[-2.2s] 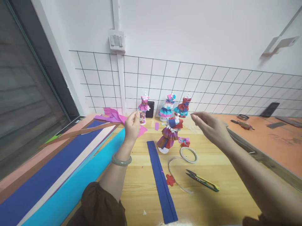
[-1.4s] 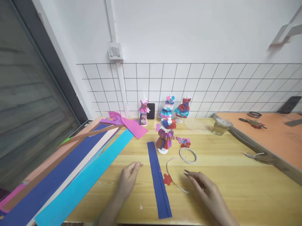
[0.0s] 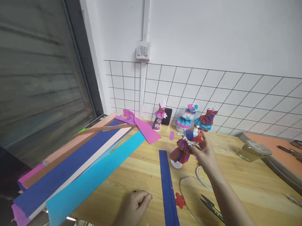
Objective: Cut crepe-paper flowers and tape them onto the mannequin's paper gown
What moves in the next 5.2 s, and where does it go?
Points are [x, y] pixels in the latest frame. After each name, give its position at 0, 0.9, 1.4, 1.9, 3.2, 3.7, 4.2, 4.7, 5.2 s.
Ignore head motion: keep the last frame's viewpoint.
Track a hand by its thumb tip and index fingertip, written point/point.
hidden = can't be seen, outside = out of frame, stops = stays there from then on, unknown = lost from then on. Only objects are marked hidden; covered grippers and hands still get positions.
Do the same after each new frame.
small purple paper flower: hidden hidden hidden hidden hidden hidden hidden [165, 183] [171, 172]
left hand: [150, 195]/[144, 208] [150, 195]/[147, 209] [150, 195]/[144, 209] [150, 196]/[147, 210] [151, 196]/[146, 210] [150, 196]/[145, 210] [150, 197]/[146, 211] [166, 179]/[167, 182] [171, 172]/[170, 173]
right hand: [189, 141]/[199, 129] [193, 150]/[202, 131] [194, 126]/[195, 130] [198, 124]/[194, 123] [185, 174]/[182, 176] [175, 162]/[173, 163] unknown

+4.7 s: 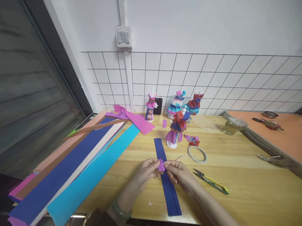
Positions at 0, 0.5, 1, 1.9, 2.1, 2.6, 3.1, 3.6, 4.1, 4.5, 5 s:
yellow and black thread snips: [210, 181] [210, 181] [205, 177] [202, 165] [197, 162] [176, 152] stops
small purple paper flower: [161, 166] [166, 156] [162, 155] [161, 156] [163, 157] [164, 159] [165, 155] [166, 161] [165, 160] [165, 160] [164, 156]
left hand: [161, 162]/[163, 165] [165, 155]/[166, 157] [163, 156]/[159, 145] [163, 156]/[159, 144] [165, 157]/[161, 145] [167, 159]/[163, 146] [167, 155]/[166, 157] [168, 158]/[168, 161] [168, 159]/[168, 162] [168, 159]/[167, 162] [167, 158]/[166, 159]
right hand: [165, 163]/[165, 171] [194, 168]/[191, 166] [218, 193]/[210, 182] [206, 170]/[203, 170] [187, 165]/[187, 162] [167, 156]/[168, 163] [169, 154]/[167, 159] [169, 154]/[168, 160] [168, 155]/[169, 163] [167, 156]/[168, 163] [167, 156]/[167, 162]

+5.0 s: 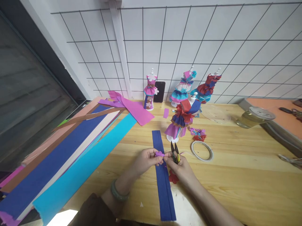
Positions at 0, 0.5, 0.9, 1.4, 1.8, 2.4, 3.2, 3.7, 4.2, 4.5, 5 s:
yellow and black thread snips: [176, 154] [168, 156] [167, 159] [167, 160] [167, 160] [167, 161] [167, 161] [167, 162] [167, 162] [169, 161] [172, 155]
left hand: [163, 158]/[163, 158] [160, 154]/[160, 154] [161, 156]/[161, 157] [163, 160]/[160, 159] [163, 159]/[161, 159] [162, 159]/[161, 159] [162, 162]/[160, 163] [161, 163]/[161, 164] [161, 164]/[161, 165] [161, 163]/[161, 164] [161, 160]/[160, 160]
right hand: [164, 156]/[163, 162] [170, 155]/[169, 165] [168, 159]/[170, 170] [168, 159]/[168, 170] [168, 159]/[168, 170] [167, 160]/[171, 172] [168, 164]/[173, 173] [169, 164]/[171, 171] [169, 166]/[171, 169] [168, 165]/[170, 168] [170, 158]/[166, 160]

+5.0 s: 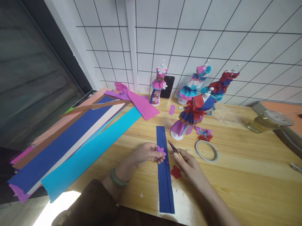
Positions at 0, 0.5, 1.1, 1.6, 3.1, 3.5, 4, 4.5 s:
yellow and black thread snips: [176, 151] [177, 155] [173, 151] [169, 157] [170, 153] [170, 160] [169, 159] [168, 156]
small purple paper flower: [161, 151] [165, 156] [160, 148] stops
left hand: [165, 155]/[164, 155] [167, 154]/[167, 158] [166, 150]/[165, 152] [166, 149]/[166, 154] stops
right hand: [174, 154]/[170, 156] [169, 156]/[169, 160] [175, 152]/[169, 159] [172, 153]/[166, 161] stops

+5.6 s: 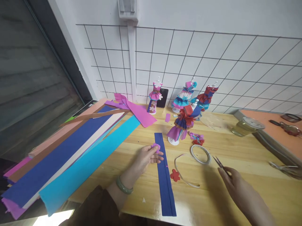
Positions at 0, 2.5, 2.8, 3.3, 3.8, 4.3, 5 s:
yellow and black thread snips: [223, 168] [232, 186] stops
left hand: [159, 146]/[160, 149] [152, 142]/[156, 145] [153, 144]/[157, 145] [156, 146]/[159, 147] [158, 148]/[157, 150] stops

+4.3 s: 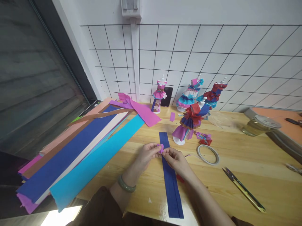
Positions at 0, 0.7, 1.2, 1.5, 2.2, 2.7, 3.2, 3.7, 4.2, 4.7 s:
small purple paper flower: [161, 149] [162, 149] [162, 148] [160, 148] [160, 148] [159, 147] [154, 144] [151, 146] stops
left hand: [163, 147]/[164, 149] [162, 147]/[165, 150] [161, 147]/[163, 150] [164, 149]/[164, 152] [164, 150]/[164, 152] [161, 147]/[162, 148] [157, 143]/[157, 146] [150, 146]/[153, 147] [149, 145]/[149, 137] [150, 144]/[150, 142]
right hand: [162, 152]/[163, 156] [164, 151]/[165, 156] [164, 150]/[165, 155] [164, 150]/[165, 155] [164, 150]/[165, 156] [170, 150]/[169, 152] [207, 182]/[206, 187] [202, 172]/[200, 177] [200, 177]/[198, 181] [197, 177]/[194, 182]

